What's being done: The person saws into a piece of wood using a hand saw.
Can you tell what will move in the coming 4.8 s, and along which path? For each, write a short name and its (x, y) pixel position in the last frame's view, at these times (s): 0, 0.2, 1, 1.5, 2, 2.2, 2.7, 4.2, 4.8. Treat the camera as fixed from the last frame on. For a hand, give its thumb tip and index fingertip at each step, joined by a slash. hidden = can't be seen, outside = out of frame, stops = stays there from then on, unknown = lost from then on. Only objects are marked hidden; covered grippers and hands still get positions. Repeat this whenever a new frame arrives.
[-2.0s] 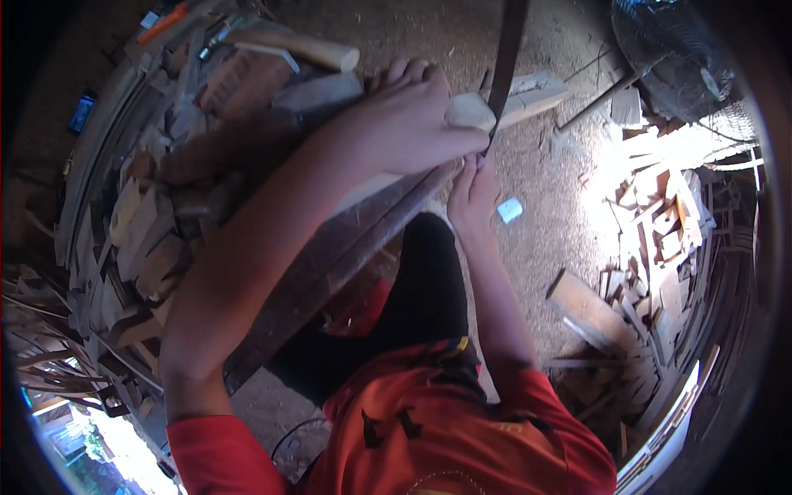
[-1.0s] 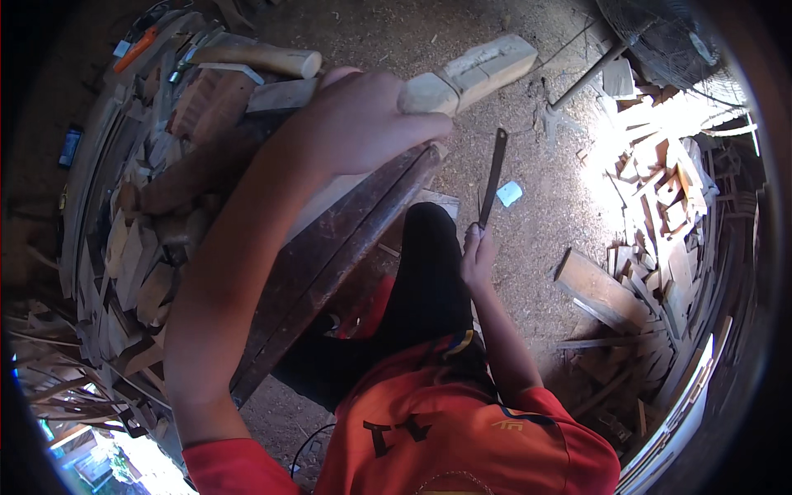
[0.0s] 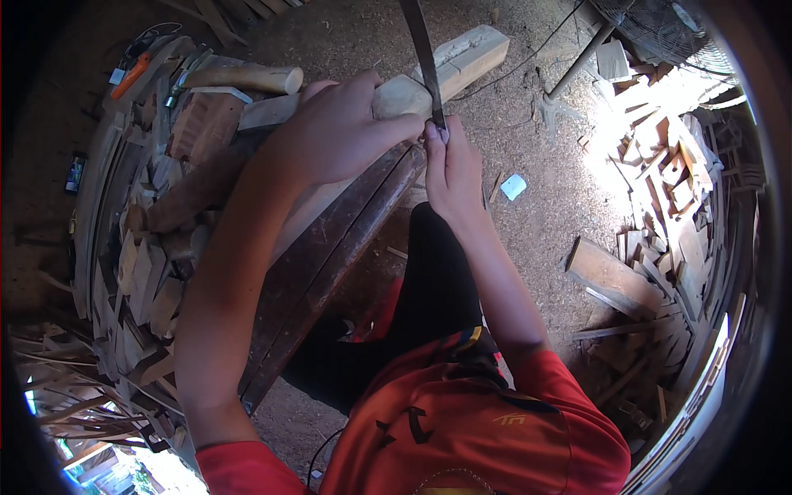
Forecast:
hand saw with cloth-wrapped handle: (428, 72) (428, 74) (484, 87) (421, 65) (472, 197) (500, 138) (419, 57) (521, 154) (534, 144)
long pale wood piece: (359, 139) (363, 140) (360, 138) (361, 136) (359, 136) (354, 133) (353, 134) (343, 128) (359, 113)
left hand: (401, 125)/(381, 108) (402, 126)/(381, 108) (401, 124)/(372, 98) (404, 124)/(381, 98) (402, 122)/(378, 106) (399, 121)/(378, 102) (402, 119)/(383, 102) (424, 80)/(386, 65) (419, 69)/(391, 65)
right hand: (430, 134)/(436, 134) (429, 135)/(434, 135) (467, 158)/(463, 162) (431, 128)/(437, 130) (470, 229)/(468, 232) (472, 195)/(468, 201) (430, 121)/(435, 121) (488, 200)/(479, 214) (485, 193)/(470, 200)

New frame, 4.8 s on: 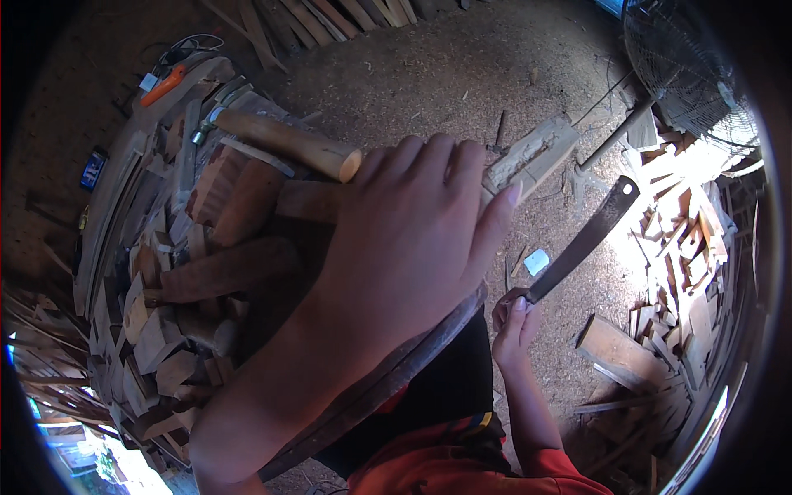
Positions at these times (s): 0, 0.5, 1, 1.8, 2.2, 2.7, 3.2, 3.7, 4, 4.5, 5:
hand saw with cloth-wrapped handle: (579, 250) (526, 195) (540, 180) (532, 160) (589, 186) (576, 170) (541, 157) (530, 154) (500, 229) (464, 272) (406, 333)
long pale wood piece: (427, 235) (414, 239) (401, 194) (309, 137) (282, 108) (105, 233) hidden hidden hidden (138, 437) (240, 427)
left hand: (505, 195)/(471, 178) (485, 222)/(446, 189) (483, 189)/(421, 134) (430, 140)/(416, 86) (382, 98)/(362, 54) unknown
right hand: (522, 296)/(506, 300) (513, 281)/(504, 293) (542, 288)/(530, 297) (528, 249)/(516, 255) (560, 267)/(539, 272) (545, 276)/(522, 281) (511, 288)/(496, 300) (498, 290)/(486, 300) (476, 301)/(486, 277) (266, 281)/(241, 217) (375, 374)/(231, 294)

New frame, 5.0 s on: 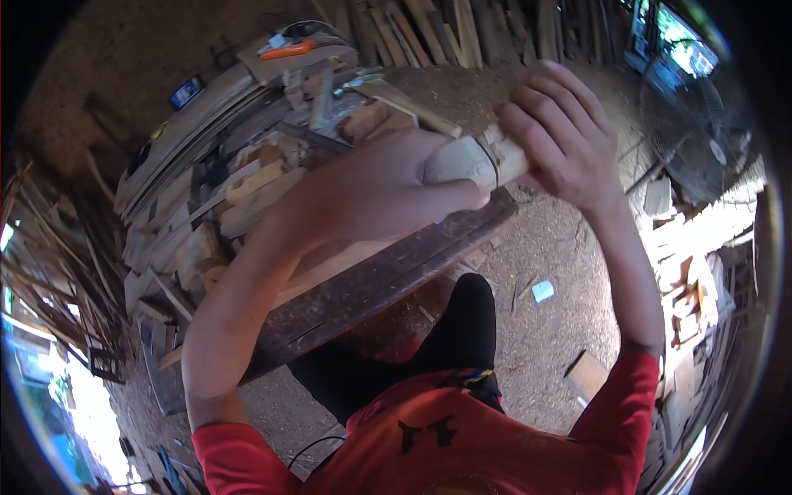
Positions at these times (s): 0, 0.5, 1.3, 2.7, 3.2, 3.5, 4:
hand saw with cloth-wrapped handle: (485, 192) (459, 197) stops
long pale wood piece: (415, 192) (465, 173) (478, 130) (464, 143) (446, 138) (446, 128) (427, 96)
left hand: (486, 201)/(467, 176) (460, 194)/(453, 145) (465, 159)/(417, 101) (421, 168)/(399, 120) (418, 165)/(387, 111) (423, 158)/(391, 110) (416, 136)/(370, 88)
right hand: (508, 143)/(517, 93) (554, 195)/(559, 155) (557, 165)/(577, 124) (544, 192)/(571, 148) (526, 174)/(555, 137) (533, 165)/(562, 131) (522, 165)/(544, 127)

